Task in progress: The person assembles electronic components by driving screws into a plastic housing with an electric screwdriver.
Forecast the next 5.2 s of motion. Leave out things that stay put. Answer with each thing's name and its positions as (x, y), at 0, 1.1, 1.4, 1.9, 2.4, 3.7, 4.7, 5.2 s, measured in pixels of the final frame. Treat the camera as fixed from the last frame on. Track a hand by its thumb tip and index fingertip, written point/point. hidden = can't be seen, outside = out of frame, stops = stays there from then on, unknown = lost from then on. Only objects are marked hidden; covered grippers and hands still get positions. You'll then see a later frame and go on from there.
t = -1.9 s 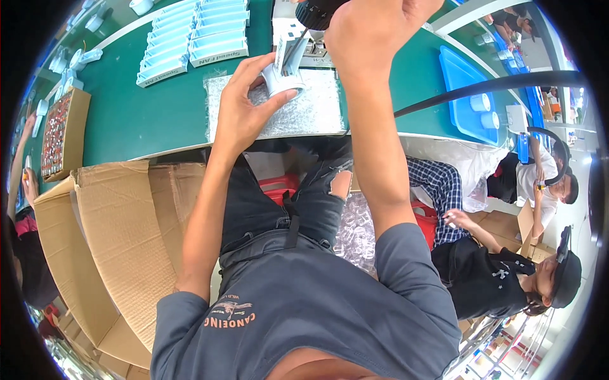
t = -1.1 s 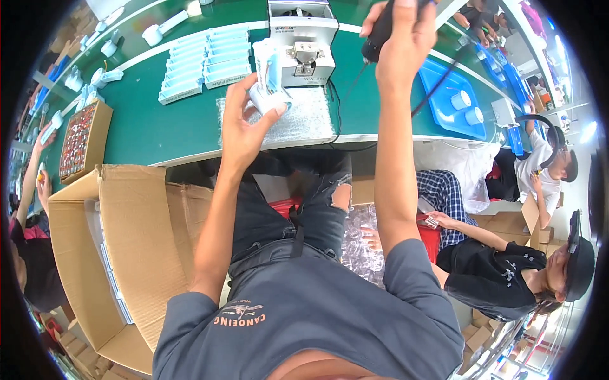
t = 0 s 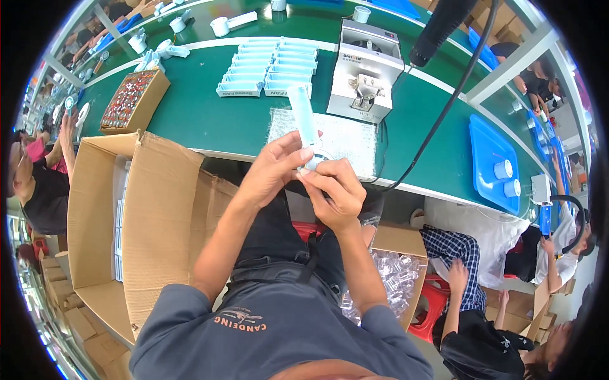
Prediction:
light blue fan body with handle: (306, 133) outside (269, 21) stops
round light blue fan housing: (362, 14) (362, 14) (362, 14) (360, 15) outside (417, 140) (336, 216) (375, 177)
round light blue fan housing: (278, 4) (278, 4) (268, 2) hidden hidden (430, 121) stops
left hand: (308, 150)/(318, 137) (275, 23)/(269, 28) (276, 5)/outside (357, 13)/(349, 8) outside (412, 154)/(431, 117) (340, 189)/(338, 186) (297, 109)/(293, 93)
right hand: (302, 175)/(306, 173) (371, 167)/(372, 159) (372, 180)/(372, 170) (372, 184)/(374, 170) (354, 169)/(357, 157) (430, 207)/(441, 195) (354, 210)/(325, 184) (407, 168)/(368, 150)

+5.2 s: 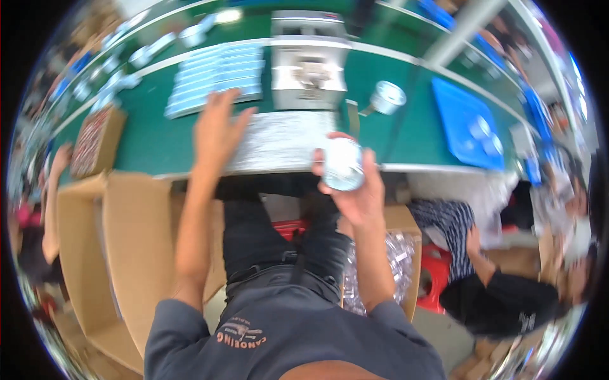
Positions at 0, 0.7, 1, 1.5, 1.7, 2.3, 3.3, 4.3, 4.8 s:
round light blue fan housing: (343, 163) (364, 144) (349, 131) (340, 125) (327, 127) (307, 139) (304, 132) (299, 129) (261, 97)
light blue Speed FAN handle shell: (238, 94) (273, 106) (263, 115) (266, 122) (274, 126) (313, 114) (321, 114) (300, 95) (277, 70)
left hand: (251, 112)/(244, 97) (256, 114)/(264, 95) (256, 126)/(264, 105) (258, 133)/(269, 113) (265, 136)/(268, 106) (306, 135)/(310, 109) (316, 137)/(308, 97) (309, 132)/(295, 103) (249, 93)/(240, 70)
right hand: (372, 149)/(329, 138) (341, 159)/(374, 125) (344, 148)/(362, 111) (334, 143)/(348, 106) (315, 144)/(336, 109) (312, 147)/(329, 105) (316, 118)/(324, 87) (352, 114)/(362, 90) (385, 122)/(402, 106)

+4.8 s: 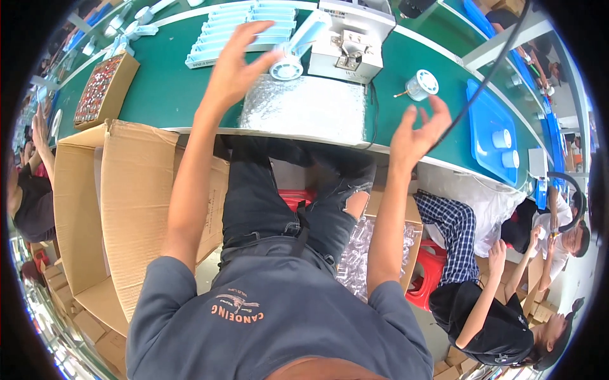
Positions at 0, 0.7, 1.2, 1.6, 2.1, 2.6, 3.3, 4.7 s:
round light blue fan housing: (422, 85) (369, 121) (360, 114) (330, 108) (335, 103) (329, 107) (316, 99) (308, 102)
light blue Speed FAN handle shell: hidden (302, 102) (304, 109) (307, 89) (311, 77) (315, 60) (348, 74) (338, 85)
left hand: (275, 53)/(269, 28) (270, 112)/(270, 102) (283, 122)/(285, 111) (307, 96)/(301, 87) (312, 97)/(311, 88) (322, 92)/(314, 84) (331, 126)/(336, 111) (318, 121)/(319, 76)
right hand: (413, 108)/(433, 96) (347, 125)/(378, 94) (333, 119)/(360, 88) (309, 110)/(334, 80) (320, 120)/(342, 90) (345, 90)/(351, 68) (328, 80)/(336, 62) (327, 98)/(339, 62)

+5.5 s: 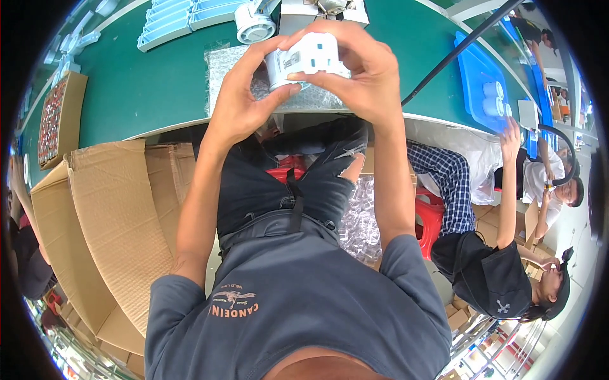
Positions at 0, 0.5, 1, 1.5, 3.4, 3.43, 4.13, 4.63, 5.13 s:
round light blue fan housing: (284, 70) (284, 73) (283, 73) (288, 74) (210, 40) stops
round light blue fan housing: hidden (506, 111) (506, 111) (506, 111) (506, 111) (506, 111) (508, 107) (292, 127) (268, 134)
light blue Speed FAN handle shell: (312, 55) (310, 54) (306, 39) (313, 45) (235, 2) stops
light blue Speed FAN handle shell: hidden hidden hidden (161, 37) (162, 43) (161, 42) (161, 56) (209, 71) (219, 80)
left hand: (294, 89)/(286, 42) (295, 93)/(287, 41) (301, 89)/(288, 47) (298, 92)/(287, 50) (150, 56)/(145, 46) (150, 57)/(145, 48) (193, 67)/(192, 41) (211, 67)/(236, 57) (215, 74)/(245, 66)
right hand: (299, 73)/(300, 31) (298, 71)/(302, 31) (295, 67)/(314, 56) (304, 99)/(311, 101) (444, 46)/(459, 34) (462, 47)/(477, 39) (512, 108)/(521, 102) (279, 156)/(290, 95) (261, 166)/(257, 105)

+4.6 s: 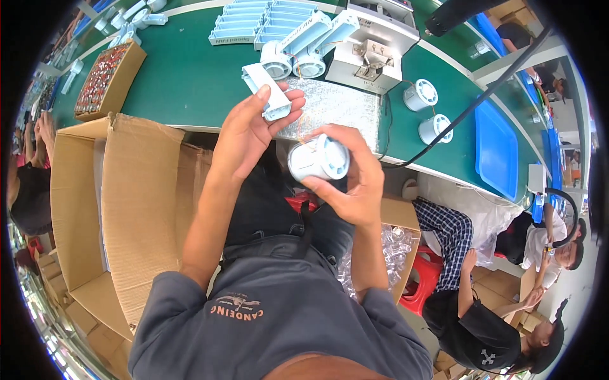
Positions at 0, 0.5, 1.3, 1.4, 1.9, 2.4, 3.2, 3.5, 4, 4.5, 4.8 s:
round light blue fan housing: (319, 159) (296, 161) (342, 124) (343, 122) (326, 107) (325, 112) (328, 115) (326, 116) (322, 118) (313, 111) (230, 74)
light blue Speed FAN handle shell: (266, 91) (272, 101) (357, 100) (361, 99) (363, 92) (353, 99) (356, 94) (351, 94) (350, 99) (313, 71) (237, 39)
left hand: (265, 89)/(286, 86) (266, 96)/(291, 96) (351, 125)/(346, 94) (351, 127)/(350, 92) (336, 127)/(334, 88) (331, 133)/(334, 89) (339, 131)/(337, 92) (336, 131)/(334, 92) (331, 136)/(332, 96) (313, 129)/(302, 90) (240, 77)/(232, 48)
right hand: (304, 179)/(325, 129) (286, 185)/(296, 131) (359, 129)/(374, 106) (359, 113)/(370, 93) (347, 105)/(360, 90) (342, 112)/(353, 85) (344, 110)/(349, 85) (342, 112)/(346, 90) (342, 118)/(340, 92) (382, 139)/(390, 118) (444, 125)/(461, 118)

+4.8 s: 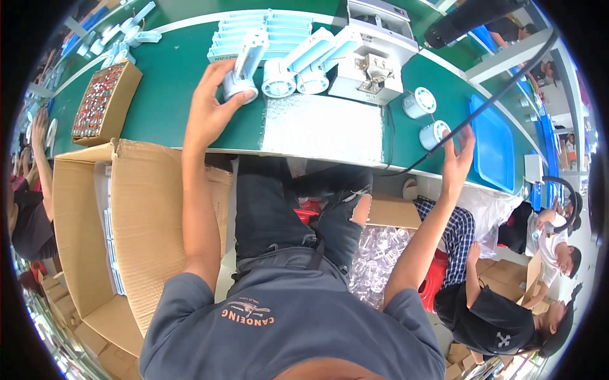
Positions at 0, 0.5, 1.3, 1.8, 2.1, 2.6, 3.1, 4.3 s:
round light blue fan housing: (435, 135) (460, 140) (394, 174) (397, 179) (393, 187) (389, 185) (358, 133) (353, 118)
light blue Speed FAN handle shell: (250, 54) (268, 52) stops
light blue Speed FAN handle shell: hidden (195, 63) (295, 126) (323, 111) (324, 111) (314, 114) (299, 93) (371, 95)
left hand: (251, 91)/(241, 62) (195, 63)/(195, 54) (274, 132)/(288, 108) (298, 107)/(302, 91) (310, 105)/(313, 94) (299, 110)/(301, 95) (318, 94)/(315, 72) (356, 133)/(352, 92)
right hand: (448, 131)/(464, 123) (441, 134)/(458, 127) (357, 202)/(391, 142) (362, 196)/(396, 156) (363, 201)/(395, 165) (362, 197)/(391, 161) (327, 150)/(363, 109) (366, 110)/(367, 83)

